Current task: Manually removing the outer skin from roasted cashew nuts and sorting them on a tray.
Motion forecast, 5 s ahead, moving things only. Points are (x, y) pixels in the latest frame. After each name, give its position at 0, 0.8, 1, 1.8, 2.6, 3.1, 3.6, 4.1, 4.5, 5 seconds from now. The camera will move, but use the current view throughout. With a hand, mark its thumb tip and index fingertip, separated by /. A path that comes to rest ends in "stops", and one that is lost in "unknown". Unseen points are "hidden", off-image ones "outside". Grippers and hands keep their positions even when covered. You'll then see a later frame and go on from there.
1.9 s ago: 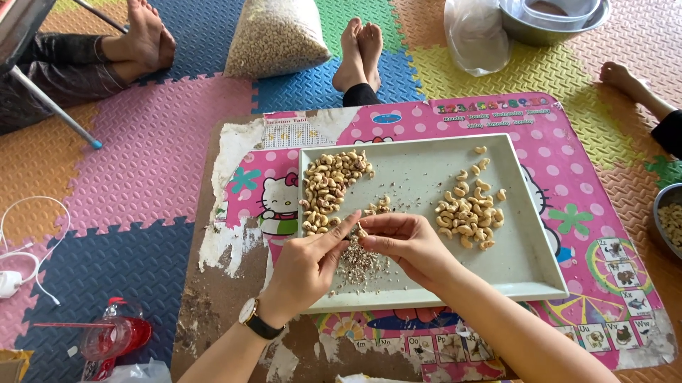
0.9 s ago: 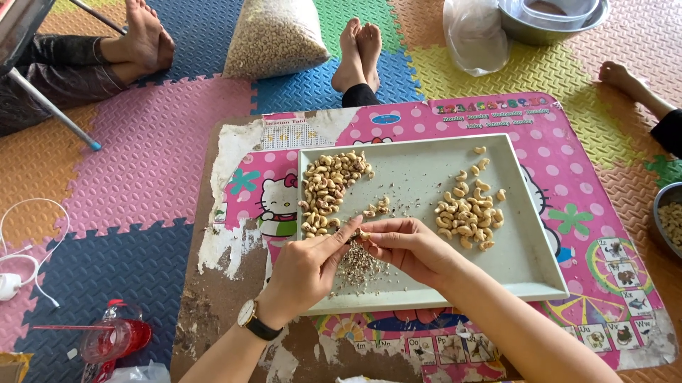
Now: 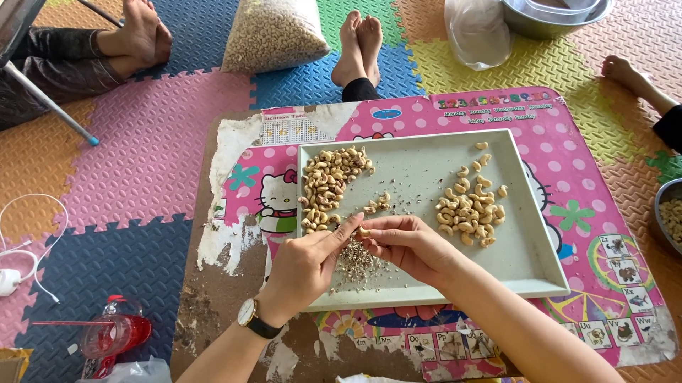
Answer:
right hand: (377, 235)/(363, 227) (374, 239)/(363, 222) (372, 243)/(363, 224) (366, 246)/(362, 228) (367, 249)/(363, 229) (368, 247)/(363, 229) (367, 246)/(364, 228) (367, 249)/(364, 228) (369, 245)/(364, 229) (373, 237)/(359, 223)

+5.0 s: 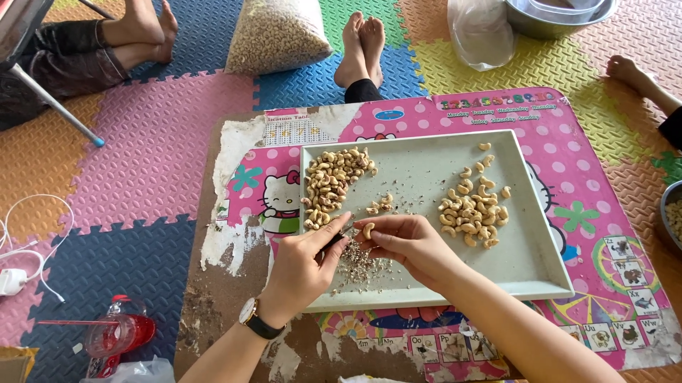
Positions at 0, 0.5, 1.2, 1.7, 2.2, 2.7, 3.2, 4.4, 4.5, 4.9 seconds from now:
thin black peeling knife: (332, 242) hidden hidden (351, 246) (355, 247) (350, 248) (348, 248) (292, 267) stops
cashew nut: (369, 229) (412, 213) (371, 233) (364, 239) (366, 240) (366, 243) (365, 245) hidden hidden hidden
left hand: (342, 244)/(348, 212) (345, 248)/(350, 218) (350, 256)/(362, 225) (348, 255)/(363, 220) (347, 258)/(366, 222) (334, 261)/(365, 224) (335, 257)/(364, 224) (417, 233)/(435, 191) (461, 254)/(481, 201) (441, 188)/(454, 140)
right hand: (374, 237)/(360, 223) (424, 215)/(406, 204) (385, 245)/(371, 237) (376, 250)/(364, 238) (376, 251)/(365, 241) (376, 253)/(364, 242) (375, 255)/(363, 243) (418, 180)/(401, 179) (434, 180)/(409, 174) (481, 178)/(426, 174)

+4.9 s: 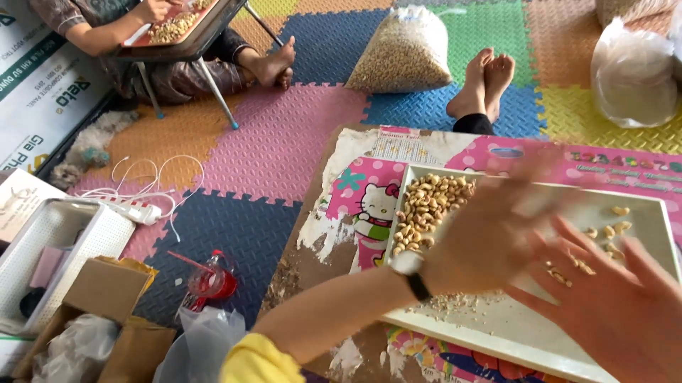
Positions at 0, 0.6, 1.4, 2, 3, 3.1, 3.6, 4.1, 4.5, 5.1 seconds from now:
thin black peeling knife: (387, 270) (387, 270) (425, 269) (425, 265) (451, 264) (440, 265) (432, 270) stops
cashew nut: hidden hidden hidden hidden (471, 265) (466, 266) (459, 269) stops
left hand: (560, 238)/(591, 192) (535, 281)/(578, 241) (415, 264)/(416, 256) (407, 269)/(415, 264) (441, 273)/(456, 277) (438, 270)/(455, 251) (430, 281)/(463, 251) (429, 279)/(462, 253) (429, 269)/(462, 250) (426, 278)/(466, 252)
right hand: (618, 238)/(549, 219) (586, 246)/(537, 224) (494, 223)/(480, 203) (434, 204)/(424, 193) (483, 278)/(471, 256) (477, 278)/(466, 253) (472, 278)/(460, 263) stops

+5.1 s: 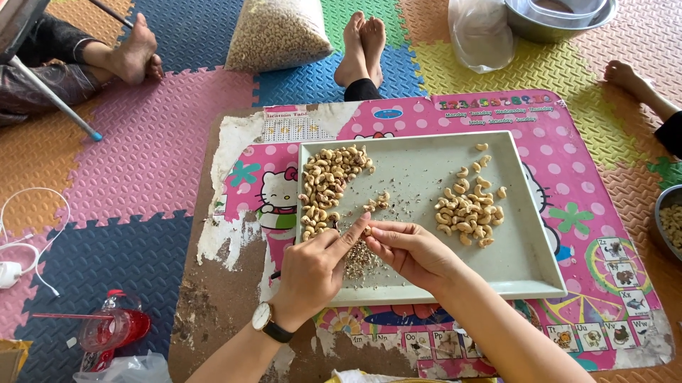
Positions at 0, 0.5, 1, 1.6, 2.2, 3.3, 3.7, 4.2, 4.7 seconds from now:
left hand: (339, 248)/(366, 214) (344, 250)/(364, 216) (343, 238)/(365, 216) (349, 245)/(366, 218) (351, 239)/(368, 217) (339, 252)/(368, 226) (344, 251)/(363, 221) (343, 253)/(362, 226) (341, 255)/(361, 228)

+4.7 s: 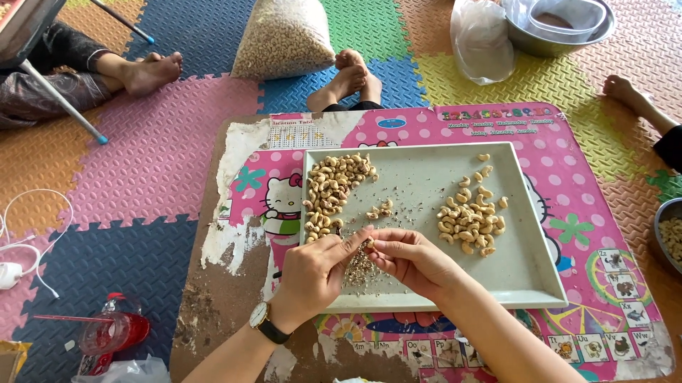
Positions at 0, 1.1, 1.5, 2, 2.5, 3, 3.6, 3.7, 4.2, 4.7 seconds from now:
left hand: (347, 255)/(368, 228) (346, 250)/(376, 222) (355, 242)/(374, 220) (349, 248)/(373, 224) (348, 243)/(371, 222) (354, 243)/(375, 223) (350, 245)/(377, 225) (348, 246)/(377, 223) (352, 240)/(373, 220) (359, 244)/(378, 223)

